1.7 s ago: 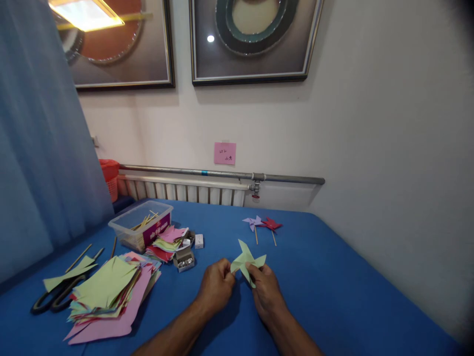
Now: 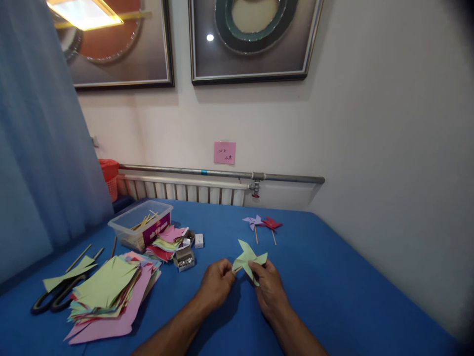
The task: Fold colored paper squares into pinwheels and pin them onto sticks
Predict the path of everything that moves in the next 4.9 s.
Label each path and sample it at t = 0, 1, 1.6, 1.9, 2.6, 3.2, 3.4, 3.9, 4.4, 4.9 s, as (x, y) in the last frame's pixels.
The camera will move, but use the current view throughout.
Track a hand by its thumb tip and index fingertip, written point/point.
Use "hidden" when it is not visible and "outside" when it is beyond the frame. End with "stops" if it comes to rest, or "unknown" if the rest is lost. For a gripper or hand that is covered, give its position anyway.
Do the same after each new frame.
light green paper pinwheel on a stick: (248, 260) (235, 235) (223, 233) (222, 233) (228, 232) (294, 214) (293, 218) (292, 223) stops
left hand: (237, 271)/(232, 277) (234, 258)/(225, 265) (232, 254)/(222, 265) (232, 254)/(221, 266) (236, 260)/(230, 269) (240, 268)/(232, 276) (239, 272)/(233, 279) (241, 276)/(235, 284) stops
right hand: (248, 258)/(250, 256) (222, 275)/(226, 284) (228, 272)/(230, 281) (228, 272)/(228, 279) (233, 271)/(232, 279) (301, 239)/(297, 245) (302, 241)/(300, 246) (302, 241)/(302, 247) (303, 241)/(303, 247) (306, 242)/(306, 247)

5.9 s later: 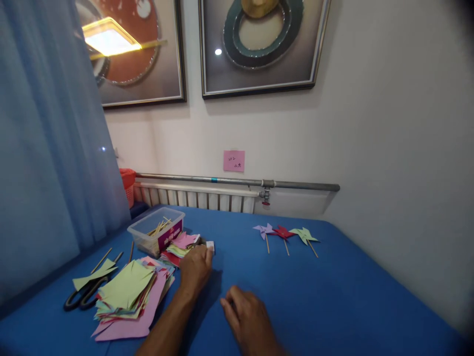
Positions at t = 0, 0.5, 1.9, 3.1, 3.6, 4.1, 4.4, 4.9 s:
pale yellow-green slit paper square: (127, 284) (127, 284) (127, 284) (135, 275) (237, 258) (250, 266) (246, 271) (242, 277)
left hand: (206, 246)/(205, 257) (215, 252)/(214, 258) (181, 248)/(182, 250) (130, 277)/(133, 275) (233, 249)/(232, 256) (250, 276)/(252, 275) (239, 257)/(235, 259) (247, 269)/(245, 266)
right hand: (225, 296)/(226, 305) (224, 297)/(228, 310) (226, 296)/(228, 306) (225, 291)/(229, 304) (249, 264)/(246, 270) (253, 263)/(250, 266) (251, 261)/(247, 261) (246, 264)/(242, 264)

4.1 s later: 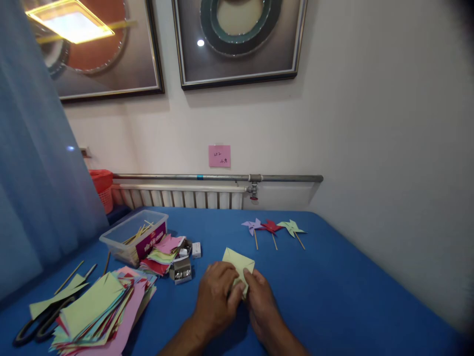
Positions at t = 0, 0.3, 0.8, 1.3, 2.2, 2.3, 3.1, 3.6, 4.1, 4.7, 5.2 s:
pale yellow-green slit paper square: (238, 268) (233, 274) (230, 280) (232, 283) stops
left hand: (236, 280)/(240, 278) (225, 259)/(222, 261) (234, 273)/(232, 268) (234, 276)/(236, 272) (235, 274)/(235, 271) (235, 274)/(234, 271) (236, 274)/(235, 273) (235, 272)/(232, 270) (237, 273)/(233, 273) (236, 271)/(233, 272) (235, 269)/(232, 274)
right hand: (240, 265)/(237, 268) (238, 263)/(234, 263) (233, 266)/(230, 266) (243, 260)/(236, 264) (239, 261)/(234, 266) (237, 263)/(235, 267) (236, 263)/(234, 269) (235, 264)/(231, 272) (231, 270)/(233, 272) (231, 270)/(233, 273) (233, 267)/(234, 275)

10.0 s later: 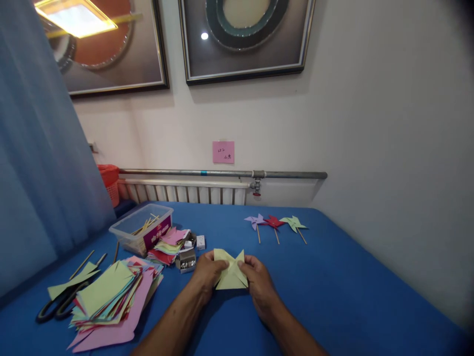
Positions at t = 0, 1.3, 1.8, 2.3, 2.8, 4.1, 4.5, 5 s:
pale yellow-green slit paper square: (231, 270) (228, 267) (228, 266) (230, 269) (231, 271) (231, 272) (225, 265) (226, 261)
left hand: (233, 264)/(230, 259) (229, 262)/(228, 256) (228, 261)/(227, 256) (234, 261)/(230, 258) (237, 265)/(234, 259) (236, 266)/(232, 258) (227, 258)/(223, 250) (227, 259)/(223, 252)
right hand: (236, 259)/(237, 258) (234, 261)/(234, 264) (236, 264)/(236, 269) (235, 261)/(235, 267) (234, 260)/(235, 262) (235, 261)/(234, 253) (231, 283)/(225, 254) (230, 269)/(227, 274)

